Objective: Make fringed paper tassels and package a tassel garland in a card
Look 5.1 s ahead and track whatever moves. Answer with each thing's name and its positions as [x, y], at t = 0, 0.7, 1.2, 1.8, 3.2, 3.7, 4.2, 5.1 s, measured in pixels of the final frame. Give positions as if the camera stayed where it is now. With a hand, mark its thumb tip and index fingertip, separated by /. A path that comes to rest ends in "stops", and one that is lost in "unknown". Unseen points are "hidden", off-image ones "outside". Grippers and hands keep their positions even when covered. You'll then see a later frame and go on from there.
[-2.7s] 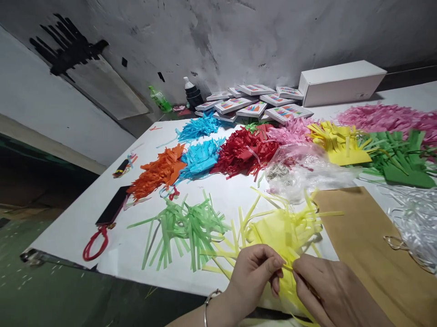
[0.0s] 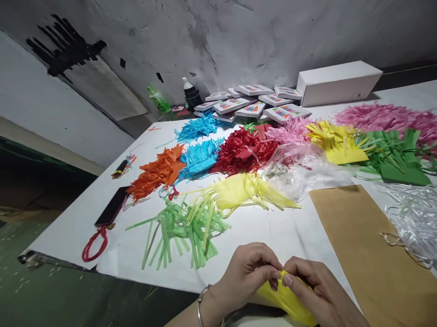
yellow fringed paper tassel: [287, 294] [282, 293] [279, 287] [278, 287] [266, 265] [210, 232] stops
yellow fringed paper sheet: [240, 191] [240, 191] [240, 191] [240, 191] [240, 191] [233, 190] [246, 194] [294, 261]
left hand: [282, 271]/[281, 275] [287, 272]/[277, 271] [283, 267]/[277, 272] [271, 275]/[276, 277] [234, 246]/[237, 255] [223, 186]/[222, 179] [243, 208]/[246, 213] [269, 272]/[272, 277]
right hand: [282, 272]/[282, 292] [285, 275]/[284, 294] [286, 278]/[286, 296] [290, 275]/[286, 286] [279, 268]/[274, 269] unknown

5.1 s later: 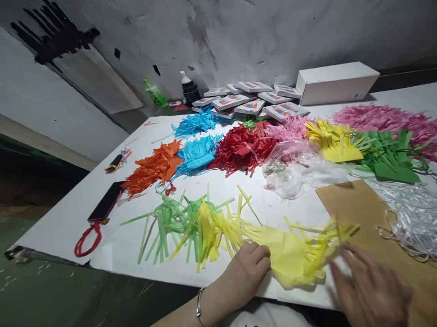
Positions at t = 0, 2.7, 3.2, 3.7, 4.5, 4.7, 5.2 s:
yellow fringed paper sheet: [290, 254] hidden hidden [274, 248] [272, 246] [275, 245] [273, 241]

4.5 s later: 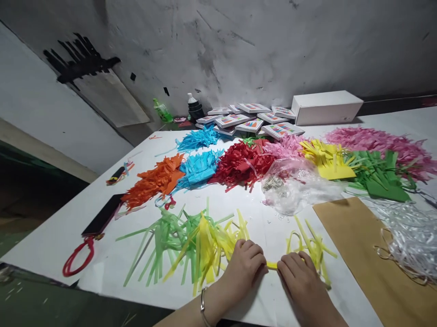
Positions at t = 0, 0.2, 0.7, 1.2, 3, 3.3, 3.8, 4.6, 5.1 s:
yellow fringed paper sheet: [272, 265] [275, 264] [273, 259] [275, 267] [337, 232] [309, 231] [228, 236] [233, 236] [236, 235]
clear plastic bag of metal rings: [295, 185] [295, 185] [295, 185] [295, 185] [293, 189] [257, 198] [190, 208] [192, 211] [194, 212]
left hand: [266, 263]/[266, 267] [262, 258]/[264, 263] [270, 265]/[265, 270] [270, 267]/[267, 272] [278, 200]/[279, 193] [234, 198]/[232, 200] [177, 213]/[179, 206] [191, 226]/[199, 223] [193, 237]/[200, 217]
right hand: [286, 267]/[279, 274] [293, 263]/[287, 268] [282, 268]/[273, 271] [284, 269]/[276, 272] [306, 200]/[306, 194] [270, 212]/[269, 205] [199, 220]/[201, 212] unknown

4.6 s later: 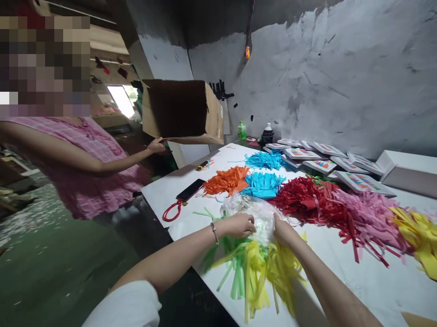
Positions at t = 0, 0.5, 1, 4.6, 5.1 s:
yellow fringed paper sheet: [282, 265] [284, 267] hidden outside outside
left hand: [250, 231]/[255, 232] [248, 242]/[257, 228] [243, 236]/[251, 215] outside [405, 298]/[411, 303]

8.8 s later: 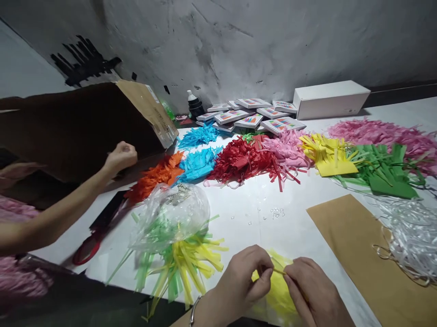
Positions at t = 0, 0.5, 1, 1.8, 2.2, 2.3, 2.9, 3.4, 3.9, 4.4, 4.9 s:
yellow fringed paper sheet: [279, 283] [228, 257] [211, 250] stops
stack of light pink fringed paper: [285, 151] [285, 151] [285, 151] [294, 142] [274, 132] [271, 139] [297, 274] [294, 285] [297, 288] [297, 290] [296, 296]
stack of yellow fringed paper: [329, 155] [329, 155] [329, 155] [329, 155] [335, 161] [340, 160] [361, 168] stops
left hand: [267, 269]/[274, 273] [199, 242]/[205, 240] [309, 181]/[310, 181] [299, 119]/[298, 114] [286, 85]/[280, 99] [284, 94]/[278, 109] [301, 232]/[295, 235] [296, 242]/[294, 245] [296, 254]/[293, 253] [295, 255]/[293, 259] [297, 264]/[301, 264]
right hand: [288, 276]/[282, 285] [271, 273]/[265, 257] [344, 232]/[334, 236] [307, 135]/[309, 127] [325, 155]/[327, 148] [334, 145]/[335, 141] [316, 236]/[311, 245] [307, 266]/[302, 264] [313, 258]/[310, 271] [322, 262]/[317, 261] [314, 265]/[302, 239]

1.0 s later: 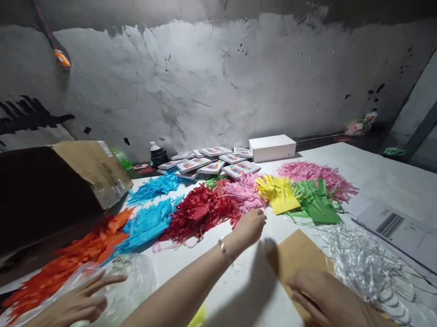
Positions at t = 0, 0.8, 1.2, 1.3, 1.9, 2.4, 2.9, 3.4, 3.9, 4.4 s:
stack of light pink fringed paper: [247, 192] [251, 186] [225, 185] [221, 194] outside outside outside outside outside outside
stack of yellow fringed paper: [279, 194] [279, 194] [284, 201] [284, 201] [283, 215] stops
left hand: [264, 226]/[265, 225] [248, 170]/[247, 166] [223, 155]/[223, 162] [218, 165]/[219, 172] [240, 301]/[243, 305] [237, 317]/[242, 321] outside outside outside outside
right hand: [294, 282]/[288, 290] [258, 180]/[259, 174] [276, 196]/[277, 190] [278, 188]/[278, 184] [258, 300]/[257, 314] outside outside outside outside/[246, 310] outside/[245, 314]

